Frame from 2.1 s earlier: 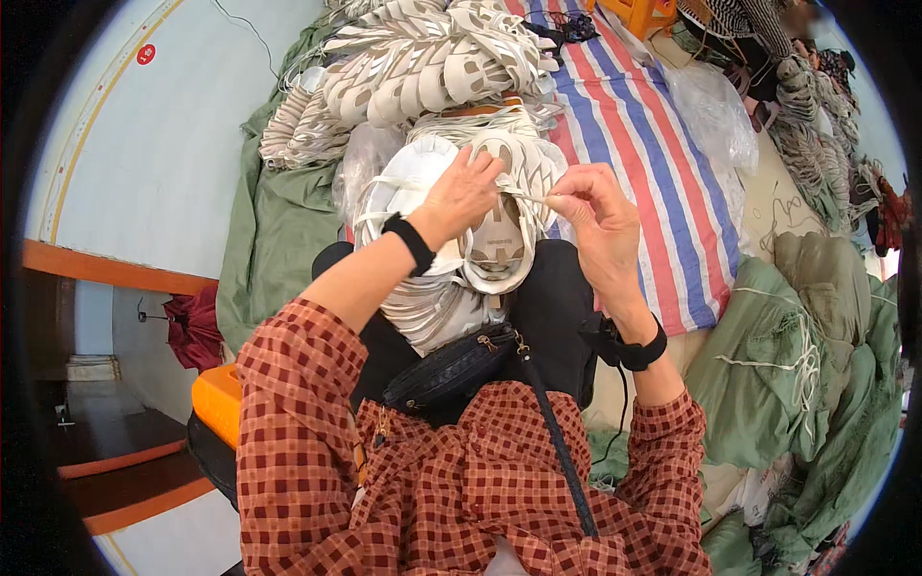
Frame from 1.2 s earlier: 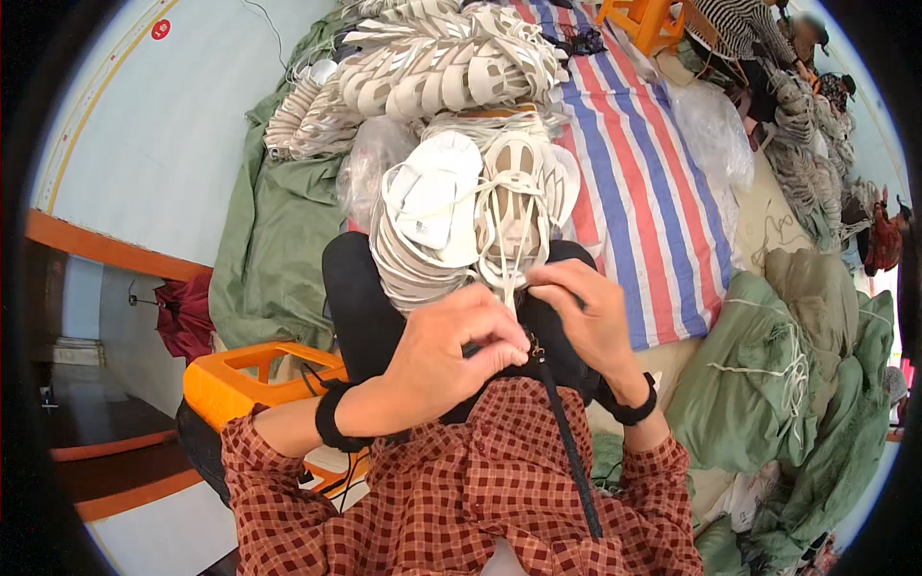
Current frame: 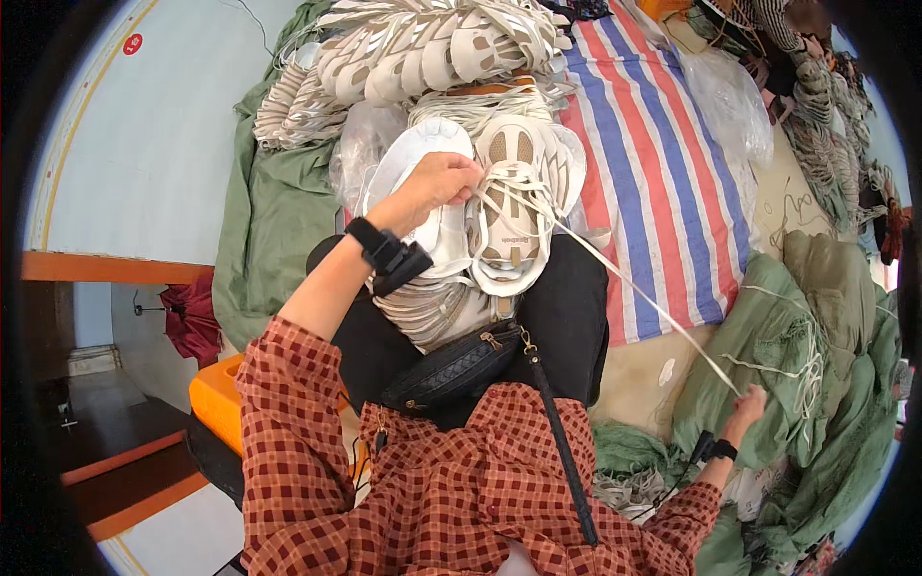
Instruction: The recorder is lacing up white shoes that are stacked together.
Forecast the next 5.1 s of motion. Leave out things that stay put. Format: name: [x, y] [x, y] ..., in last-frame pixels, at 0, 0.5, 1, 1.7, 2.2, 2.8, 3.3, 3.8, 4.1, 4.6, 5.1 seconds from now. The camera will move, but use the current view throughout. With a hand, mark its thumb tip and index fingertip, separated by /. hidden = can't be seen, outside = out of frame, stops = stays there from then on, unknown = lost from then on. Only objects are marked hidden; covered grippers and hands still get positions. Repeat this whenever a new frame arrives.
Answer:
white shoelace: [530, 204] [503, 208] [482, 195] [473, 196] [509, 177] [508, 187] [512, 185] [511, 197] [506, 191] [514, 193] [502, 190]
left hand: [477, 177]/[480, 182] [384, 313]/[407, 321] [209, 284]/[215, 282] [292, 209]/[296, 190] [490, 167]/[484, 161] [484, 217]/[465, 229] [489, 178]/[491, 173] [498, 192]/[483, 182] [478, 188]/[465, 178] [479, 187]/[465, 184] [412, 199]/[415, 206]
right hand: [751, 378]/[749, 376] [551, 187]/[551, 183] [549, 200]/[549, 195] [496, 175]/[487, 155] [523, 204]/[528, 196] [567, 207]/[572, 206] [526, 233]/[519, 221] [559, 226]/[546, 212] [555, 229]/[542, 218] [648, 241]/[637, 238] [700, 258]/[694, 244]

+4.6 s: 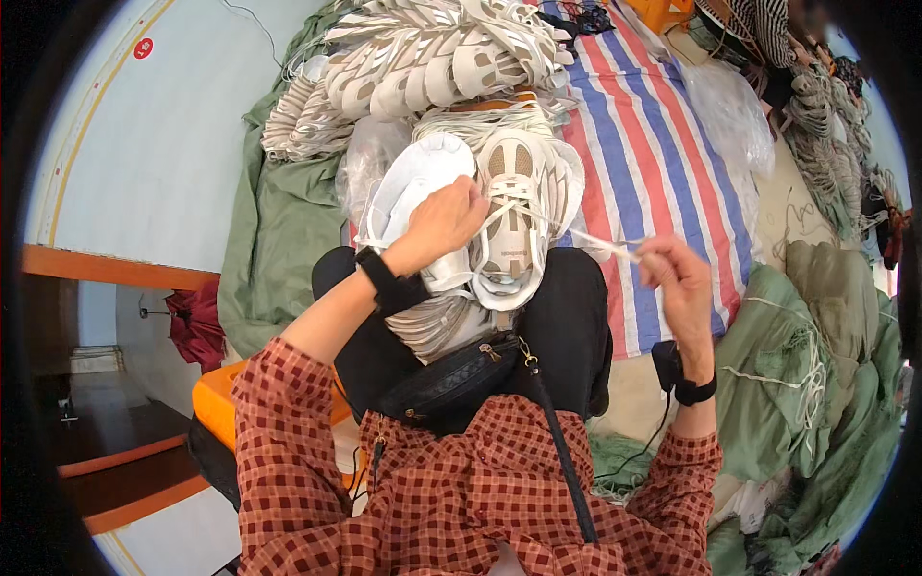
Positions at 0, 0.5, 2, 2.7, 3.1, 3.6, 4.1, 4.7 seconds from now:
white shoelace: [516, 206] [505, 203] [506, 199] [504, 191] [499, 194] [479, 196] [509, 195] [519, 203]
left hand: [482, 200]/[469, 197] [416, 210]/[420, 218] [465, 200]/[461, 204] [475, 203]/[475, 198] [486, 219]/[482, 200] [461, 204]/[456, 208] [492, 215]/[479, 203] [473, 233]/[476, 220]
right hand: [647, 253]/[636, 250] [701, 271]/[695, 257] [537, 206]/[534, 198] [523, 228]/[532, 195] [517, 231]/[522, 225] [496, 223]/[495, 210] [518, 234]/[524, 231] [545, 254]/[548, 246]

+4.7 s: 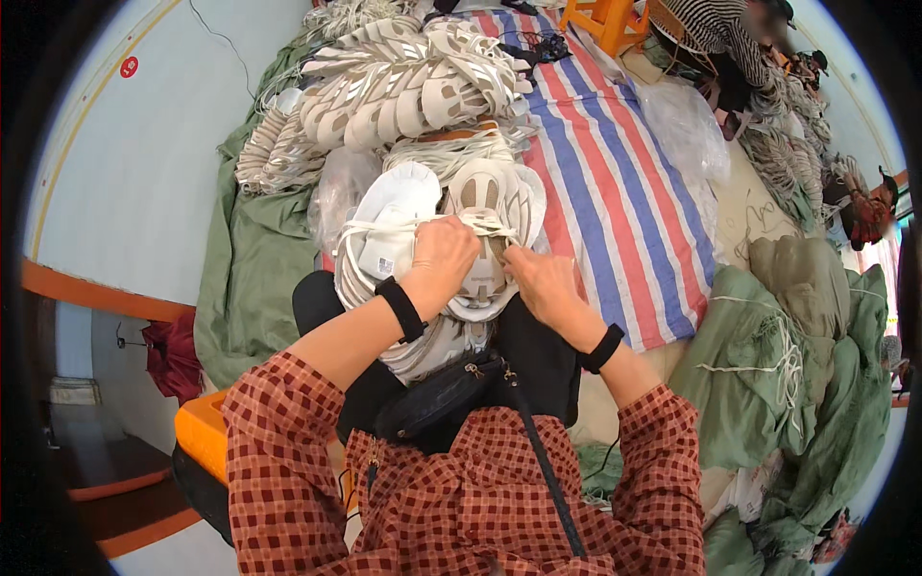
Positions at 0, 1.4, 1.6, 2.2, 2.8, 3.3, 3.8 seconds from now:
white shoelace: [487, 226] [481, 212] [478, 228] [495, 234] [480, 229] [466, 230] [474, 240]
left hand: [445, 257]/[447, 245] [465, 207]/[464, 204] [440, 219]/[435, 217] [476, 270]/[473, 255] [486, 286]/[493, 278] [117, 259]/[117, 248] [329, 235]/[333, 221]
right hand: [514, 272]/[516, 263] [468, 251]/[471, 247] [543, 362]/[540, 357] [685, 343]/[681, 342] [511, 235]/[513, 232] [523, 225]/[535, 227] [524, 261]/[536, 266]

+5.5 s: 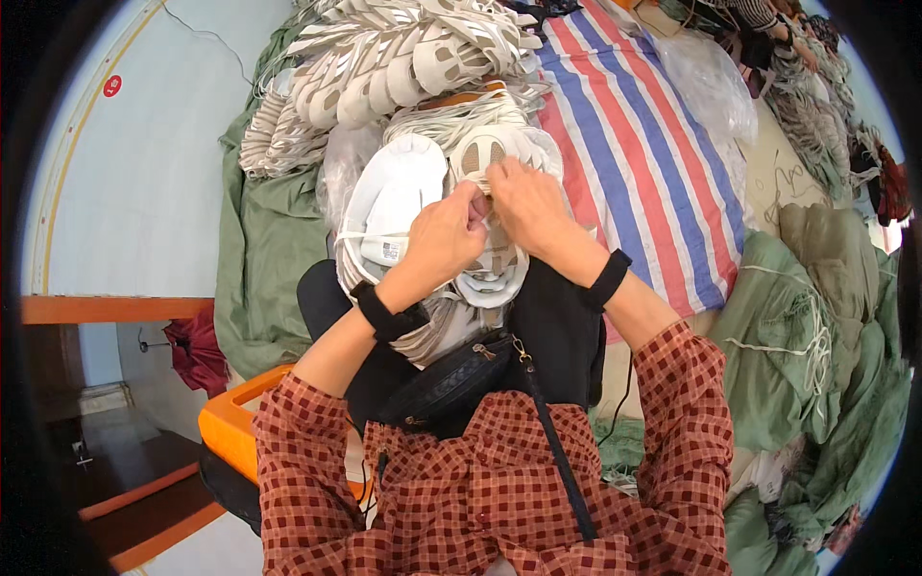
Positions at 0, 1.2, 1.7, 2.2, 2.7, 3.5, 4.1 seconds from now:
white shoelace: [481, 187] [480, 213] [495, 269] [505, 210] [505, 206] [482, 202] [482, 199]
left hand: [480, 221]/[479, 207] [363, 254]/[365, 266] [480, 209]/[471, 200] [419, 27]/[448, 17] [116, 154]/[123, 140] [402, 237]/[414, 232] [437, 224]/[439, 225]
right hand: [504, 194]/[502, 186] [550, 216]/[550, 221] [579, 432]/[554, 435] [766, 260]/[760, 242] [796, 242]/[795, 231] [520, 202]/[528, 211] [512, 215]/[519, 208]

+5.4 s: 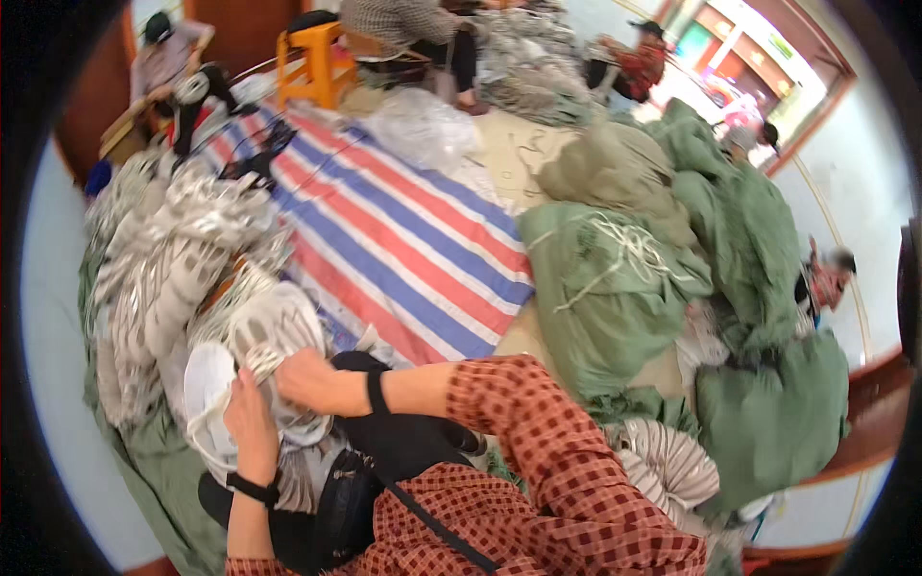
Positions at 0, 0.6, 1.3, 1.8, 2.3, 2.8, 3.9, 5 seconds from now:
white shoelace: [262, 360] [282, 340] [272, 345] [268, 350] [267, 351] [271, 351] [266, 352] [275, 356]
white and beige shoe upper: [279, 374] [294, 356] stops
left hand: [255, 392]/[248, 369] [275, 367]/[276, 356] [300, 433]/[293, 414] [304, 425]/[296, 409] [307, 428]/[298, 410] [308, 429]/[298, 409] [312, 422]/[300, 400] [276, 372]/[274, 365]
right hand: [304, 388]/[298, 381] [297, 326]/[292, 320] [305, 353]/[303, 351] [296, 360]/[289, 352] [298, 356]/[287, 346] [294, 350]/[288, 340] [290, 356]/[281, 347] [318, 444]/[321, 442]

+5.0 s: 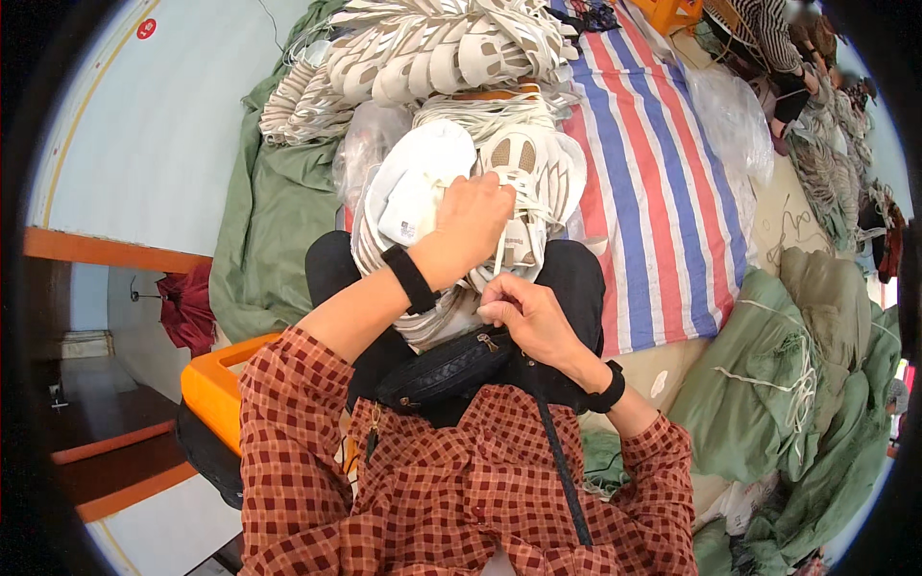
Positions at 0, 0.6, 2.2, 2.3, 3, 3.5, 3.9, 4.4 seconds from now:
white shoelace: [516, 199] [523, 211] [495, 198] [496, 197] [524, 210] [528, 211] [529, 211] [520, 204]
left hand: [495, 211]/[498, 204] [505, 209]/[512, 200] [507, 259]/[491, 271] [513, 258]/[501, 272] [494, 189]/[487, 182] [491, 188]/[490, 191] [488, 171]/[490, 161] [481, 221]/[479, 195]
right hand: [487, 307]/[490, 307] [527, 240]/[529, 215] [535, 225]/[523, 187] [538, 224]/[526, 186] [648, 298]/[647, 290] [751, 399]/[753, 395] [731, 405]/[730, 400] [659, 365]/[660, 361]

